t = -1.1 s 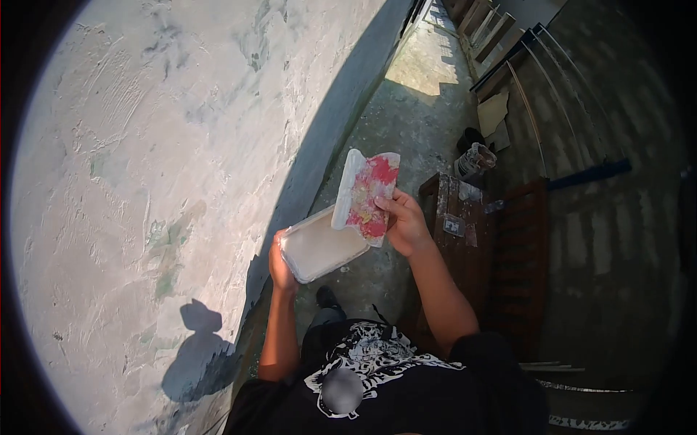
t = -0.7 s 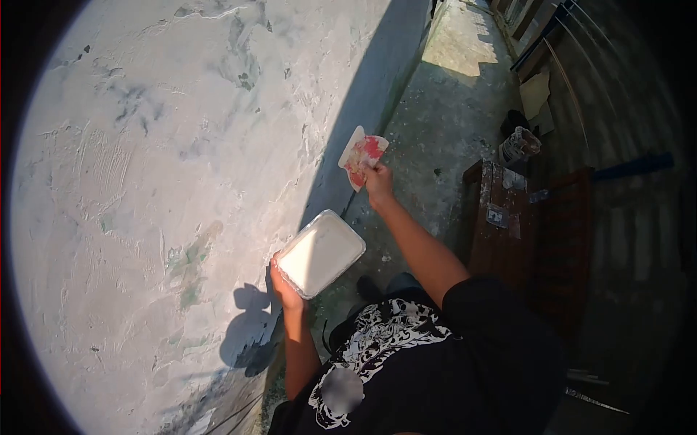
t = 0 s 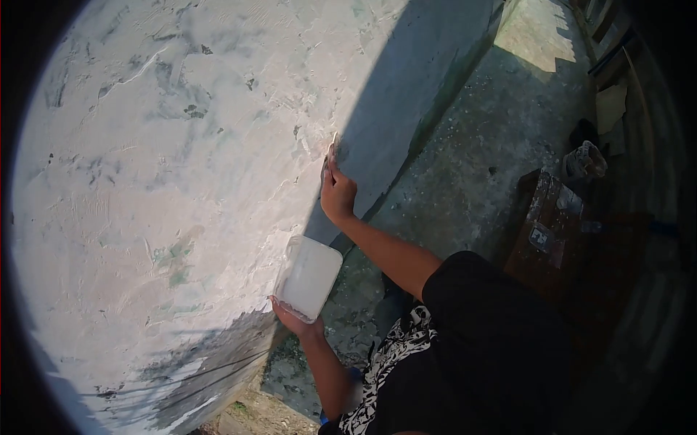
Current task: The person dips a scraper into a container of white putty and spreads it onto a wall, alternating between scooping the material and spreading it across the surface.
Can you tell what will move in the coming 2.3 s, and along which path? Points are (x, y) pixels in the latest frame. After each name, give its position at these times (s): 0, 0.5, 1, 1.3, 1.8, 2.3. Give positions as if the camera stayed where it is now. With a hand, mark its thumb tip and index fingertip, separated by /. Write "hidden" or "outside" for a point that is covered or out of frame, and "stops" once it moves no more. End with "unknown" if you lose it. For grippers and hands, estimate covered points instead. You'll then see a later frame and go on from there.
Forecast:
red putty-stained scraper: (332, 154) (337, 171) (331, 169) (347, 129) (312, 128) (305, 135)
rectangular plastic container of white putty: (308, 278) (317, 304) (322, 310) (315, 289) (300, 270) (314, 257)
left hand: (272, 298)/(284, 278) (283, 332)/(291, 310) (288, 337)/(296, 316) (279, 314)/(289, 293) (259, 291)/(272, 271) (269, 275)/(289, 256)
right hand: (334, 172)/(335, 165) (335, 179)/(331, 186) (336, 170)/(335, 174) (345, 138)/(340, 145) (314, 155)/(316, 160) (315, 161)/(312, 159)

